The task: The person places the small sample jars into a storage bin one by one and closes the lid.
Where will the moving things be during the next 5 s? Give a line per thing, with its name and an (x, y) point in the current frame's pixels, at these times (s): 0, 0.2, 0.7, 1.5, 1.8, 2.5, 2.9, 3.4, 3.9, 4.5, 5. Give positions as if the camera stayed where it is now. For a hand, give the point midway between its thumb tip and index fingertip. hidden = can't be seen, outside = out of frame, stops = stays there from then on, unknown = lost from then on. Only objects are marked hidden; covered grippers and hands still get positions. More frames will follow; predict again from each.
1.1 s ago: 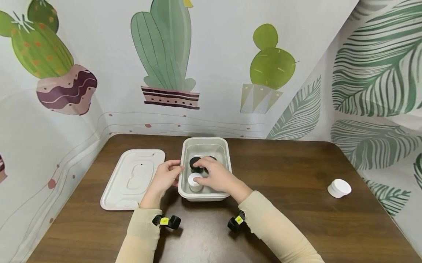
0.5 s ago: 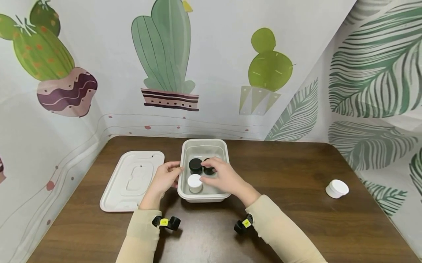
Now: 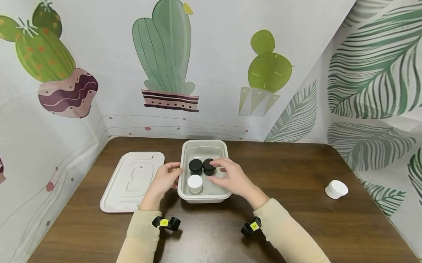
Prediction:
right hand: (209, 172) (213, 172) (220, 171) (237, 172) (242, 173) (255, 173) (264, 173) (277, 174) (293, 175) (314, 176) (326, 175)

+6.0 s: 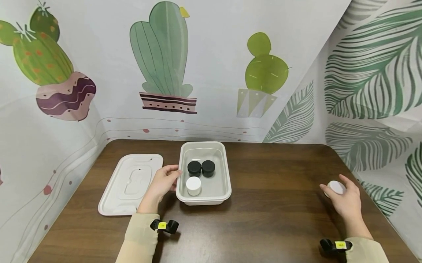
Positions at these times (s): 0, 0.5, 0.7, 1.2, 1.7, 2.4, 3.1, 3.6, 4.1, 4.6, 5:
small white jar: (335, 188) (335, 188) (335, 188) (334, 188) (323, 184) (304, 180) (287, 176) (277, 176) (269, 176) (263, 174) (264, 170)
white plastic storage bin: (204, 173) (203, 174) (203, 174) (205, 174) (206, 173) (207, 174) (210, 174) (214, 174) (216, 174) (218, 174) (222, 174)
left hand: (182, 170) (181, 170) (182, 170) (183, 169) (185, 170) (186, 169) (189, 169) (194, 169) (195, 170) (197, 169) (201, 169)
right hand: (336, 181) (334, 183) (336, 184) (336, 185) (321, 181) (299, 175) (283, 174) (273, 175) (264, 176) (259, 173) (259, 169)

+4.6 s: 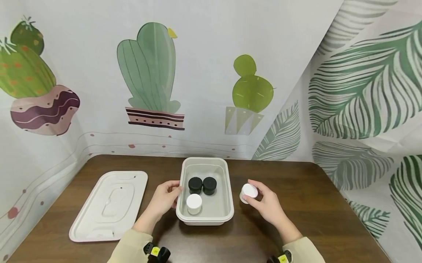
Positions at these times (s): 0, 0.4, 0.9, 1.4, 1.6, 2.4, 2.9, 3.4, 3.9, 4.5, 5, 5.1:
small white jar: (249, 193) (248, 189) (247, 186) (246, 184) (242, 184) (230, 185) (225, 189) (223, 190) (221, 193) stops
white plastic storage bin: (205, 191) (209, 191) (212, 191) (213, 192) (213, 192) (214, 190) stops
left hand: (183, 186) (187, 186) (190, 187) (191, 186) (191, 186) (193, 185) stops
right hand: (247, 190) (247, 187) (246, 184) (244, 182) (240, 182) (228, 183) (222, 187) (220, 189) (218, 191) (216, 193) stops

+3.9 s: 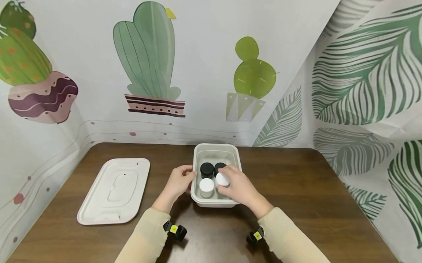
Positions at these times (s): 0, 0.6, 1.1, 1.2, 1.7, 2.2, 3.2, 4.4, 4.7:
left hand: (197, 171) (197, 171) (197, 171) (197, 171) (197, 171) (197, 171) (196, 171) (189, 168) (183, 168)
right hand: (219, 178) (218, 180) (217, 182) (217, 182) (217, 183) (218, 183) (218, 185) (216, 177) (212, 174)

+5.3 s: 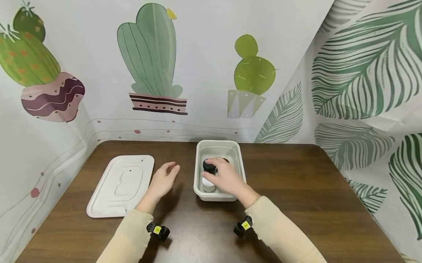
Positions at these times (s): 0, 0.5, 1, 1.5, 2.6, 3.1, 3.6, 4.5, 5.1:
left hand: (177, 164) (168, 165) (159, 166) (151, 167) (127, 170) (118, 172) (110, 175) (103, 179) (104, 180)
right hand: (204, 167) (198, 168) (188, 170) (179, 174) (157, 186) (158, 184) (156, 186) (150, 193) (153, 191)

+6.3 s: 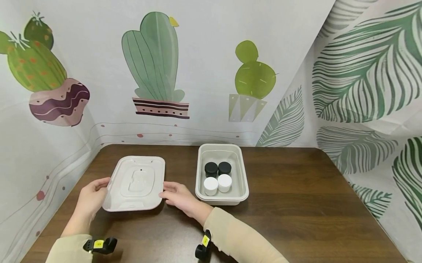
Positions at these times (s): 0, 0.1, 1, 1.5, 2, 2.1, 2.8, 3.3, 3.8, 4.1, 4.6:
white plastic bin lid: (135, 183) (136, 183) (137, 178) (140, 170) (145, 166) (147, 166) (158, 169) (158, 169) (156, 172) stops
left hand: (107, 186) (107, 185) (107, 176) (109, 170) (115, 169) (118, 169) (141, 169) (155, 169) (155, 171) (148, 171) (140, 173)
right hand: (161, 190) (161, 190) (163, 186) (158, 184) (150, 180) (149, 180) (151, 175) (157, 169) (161, 168) (166, 167) (171, 165)

